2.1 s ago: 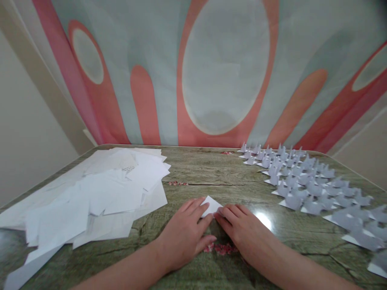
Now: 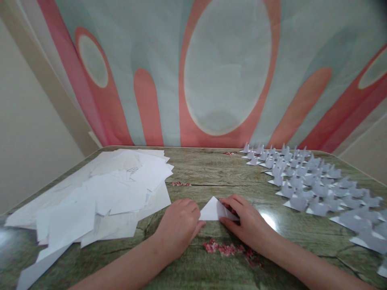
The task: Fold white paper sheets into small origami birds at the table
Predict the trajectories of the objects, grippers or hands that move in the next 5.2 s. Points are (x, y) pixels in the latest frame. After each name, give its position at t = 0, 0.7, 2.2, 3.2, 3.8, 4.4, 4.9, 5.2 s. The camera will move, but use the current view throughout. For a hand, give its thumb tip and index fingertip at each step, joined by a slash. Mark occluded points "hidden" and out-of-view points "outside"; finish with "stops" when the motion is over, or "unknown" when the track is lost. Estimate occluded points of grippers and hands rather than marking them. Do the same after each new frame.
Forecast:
small white square of origami paper: (215, 211) (218, 210) (216, 212) (221, 219) (220, 216) (220, 217) (217, 214) (218, 213)
left hand: (202, 223)/(200, 220) (203, 216)/(207, 213) (196, 207)/(204, 207) (215, 233)/(223, 230) (208, 229)/(212, 230) (204, 228)/(209, 226) (211, 224)/(212, 226) (207, 216)/(203, 223)
right hand: (226, 218)/(219, 206) (224, 218)/(220, 203) (229, 220)/(220, 210) (232, 210)/(223, 201) (234, 209)/(226, 208) (239, 218)/(222, 214) (231, 221)/(228, 228) (228, 211)/(231, 220)

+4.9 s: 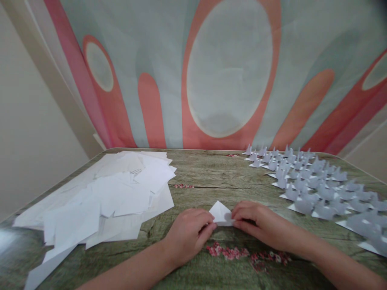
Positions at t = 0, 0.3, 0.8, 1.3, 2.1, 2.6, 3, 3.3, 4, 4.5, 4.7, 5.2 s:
left hand: (214, 227)/(216, 229) (211, 218)/(206, 225) (211, 222)/(214, 215) (216, 233)/(223, 224) (216, 232)/(222, 223) (217, 234)/(229, 223) (217, 231)/(229, 221) (217, 231)/(229, 221) (219, 233)/(227, 217) (221, 235)/(227, 218) (222, 239)/(227, 218) (223, 241)/(225, 218)
right hand: (235, 223)/(232, 230) (232, 213)/(235, 223) (233, 212)/(235, 220) (234, 214)/(235, 219) (237, 217)/(235, 219) (237, 216)/(234, 218) (230, 218)/(228, 216) (231, 224)/(223, 216) (239, 234)/(224, 223) (243, 238)/(222, 220) (239, 237)/(223, 221) (247, 235)/(238, 223)

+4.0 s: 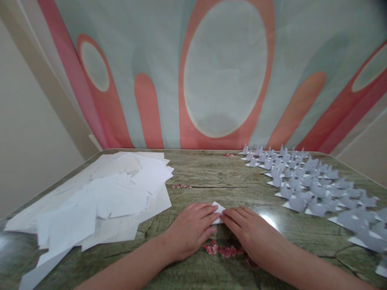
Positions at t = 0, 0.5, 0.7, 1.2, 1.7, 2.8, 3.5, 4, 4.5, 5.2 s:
left hand: (216, 232)/(223, 217) (218, 234)/(224, 217) (219, 238)/(224, 217) (220, 240)/(222, 218) (219, 240)/(223, 217) (224, 254)/(216, 227) (213, 247)/(208, 229) (210, 230)/(212, 212) (209, 229)/(214, 215) (216, 239)/(222, 230)
right hand: (236, 232)/(221, 222) (240, 237)/(219, 219) (235, 235)/(220, 220) (244, 234)/(235, 222) (258, 227)/(247, 223) (235, 235)/(225, 220) (237, 234)/(226, 221) (235, 224)/(225, 215) (235, 225)/(224, 208) (241, 226)/(232, 226)

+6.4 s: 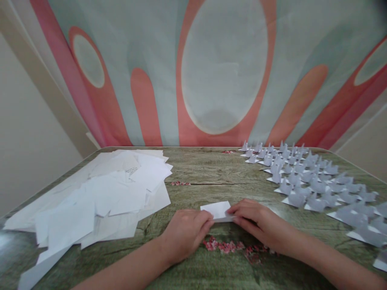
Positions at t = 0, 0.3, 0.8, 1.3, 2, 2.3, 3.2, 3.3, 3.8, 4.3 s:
left hand: (211, 224)/(212, 222) (208, 211)/(208, 213) (229, 250)/(228, 219) (232, 268)/(230, 222) (233, 271)/(230, 222) unknown
right hand: (236, 221)/(230, 223) (230, 205)/(232, 213) (228, 204)/(230, 210) (229, 205)/(227, 200) (229, 205)/(225, 206) stops

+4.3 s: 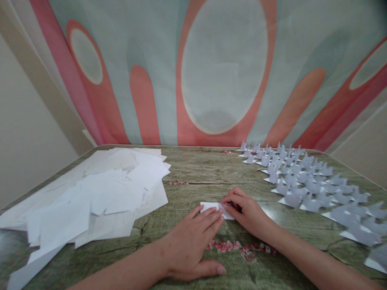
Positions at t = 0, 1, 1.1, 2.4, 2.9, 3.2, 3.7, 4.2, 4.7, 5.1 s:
left hand: (227, 276)/(228, 221) (222, 265)/(225, 217) (221, 261)/(223, 216) (217, 244)/(218, 212) (217, 244)/(217, 212) (216, 245)/(217, 212) (217, 245)/(220, 215) (205, 233)/(206, 216) (204, 236)/(203, 216) (204, 220)/(202, 218)
right hand: (227, 206)/(222, 206) (226, 206)/(221, 206) (226, 206)/(221, 206) (222, 222)/(214, 215) (222, 226)/(221, 220) (231, 230)/(232, 222) (228, 227)/(218, 216) (232, 226)/(220, 216) (242, 216)/(231, 219) (226, 215)/(221, 196)

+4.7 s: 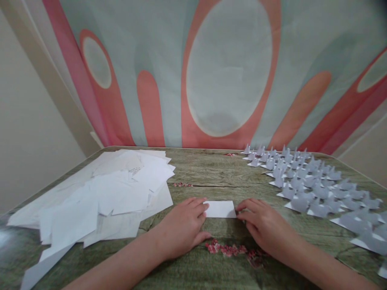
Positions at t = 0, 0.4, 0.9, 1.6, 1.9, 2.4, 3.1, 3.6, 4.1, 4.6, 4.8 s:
small white square of origami paper: (220, 209) (218, 211) (215, 214) (216, 218) (217, 217) (219, 217) (219, 213) stops
left hand: (210, 238)/(208, 219) (209, 223)/(207, 220) (212, 226)/(213, 203) (211, 223)/(212, 222) (210, 222)/(211, 222) (214, 235)/(216, 229) (215, 232)/(215, 229) (210, 210)/(208, 220) (234, 268)/(231, 220) (231, 267)/(227, 219) (227, 254)/(228, 220)
right hand: (247, 219)/(237, 222) (231, 218)/(227, 198) (233, 218)/(227, 201) (230, 240)/(221, 230) (236, 220)/(220, 212) (247, 223)/(225, 215) (239, 224)/(231, 226) (234, 208)/(238, 217) (232, 207)/(237, 215) (229, 204)/(226, 202) (226, 207)/(221, 201)

